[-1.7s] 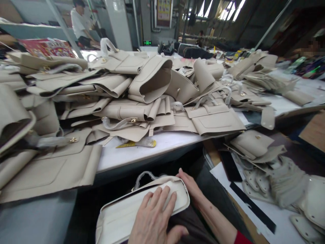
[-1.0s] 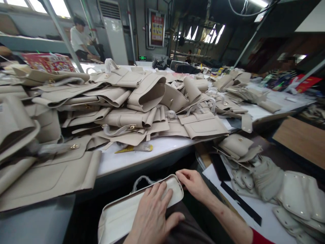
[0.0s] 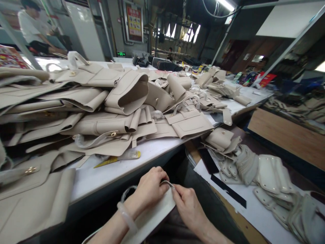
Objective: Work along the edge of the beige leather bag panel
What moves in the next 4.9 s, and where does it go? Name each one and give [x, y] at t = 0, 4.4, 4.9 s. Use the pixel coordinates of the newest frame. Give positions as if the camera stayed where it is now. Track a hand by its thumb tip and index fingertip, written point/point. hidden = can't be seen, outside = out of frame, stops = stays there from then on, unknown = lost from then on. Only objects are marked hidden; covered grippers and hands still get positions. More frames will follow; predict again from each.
beige leather bag with white base panel: [147, 218] outside [135, 242]
right hand: [172, 187]/[168, 197] outside outside/[82, 241]

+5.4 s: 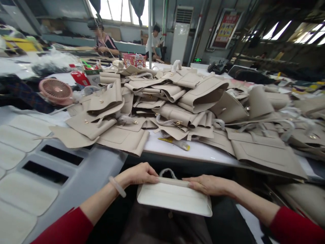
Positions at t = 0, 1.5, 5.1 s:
beige leather bag with white base panel: [174, 197] [167, 194] [206, 201]
left hand: [158, 182]/[159, 182] [194, 205]/[191, 211] [221, 183]/[216, 190]

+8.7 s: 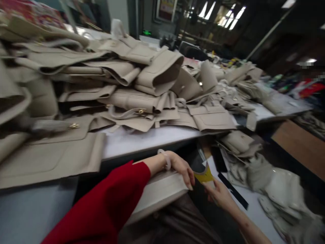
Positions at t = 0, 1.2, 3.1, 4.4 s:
beige leather bag with white base panel: [155, 195] [159, 191] [166, 195] [164, 193]
yellow scraper tool with wrapped handle: [206, 178] [195, 202] hidden [189, 169]
left hand: [195, 193]/[197, 189] [190, 187]/[195, 173] [185, 169]/[182, 179] [184, 170]/[185, 166]
right hand: [202, 179]/[203, 184] [192, 191]/[190, 205] unknown

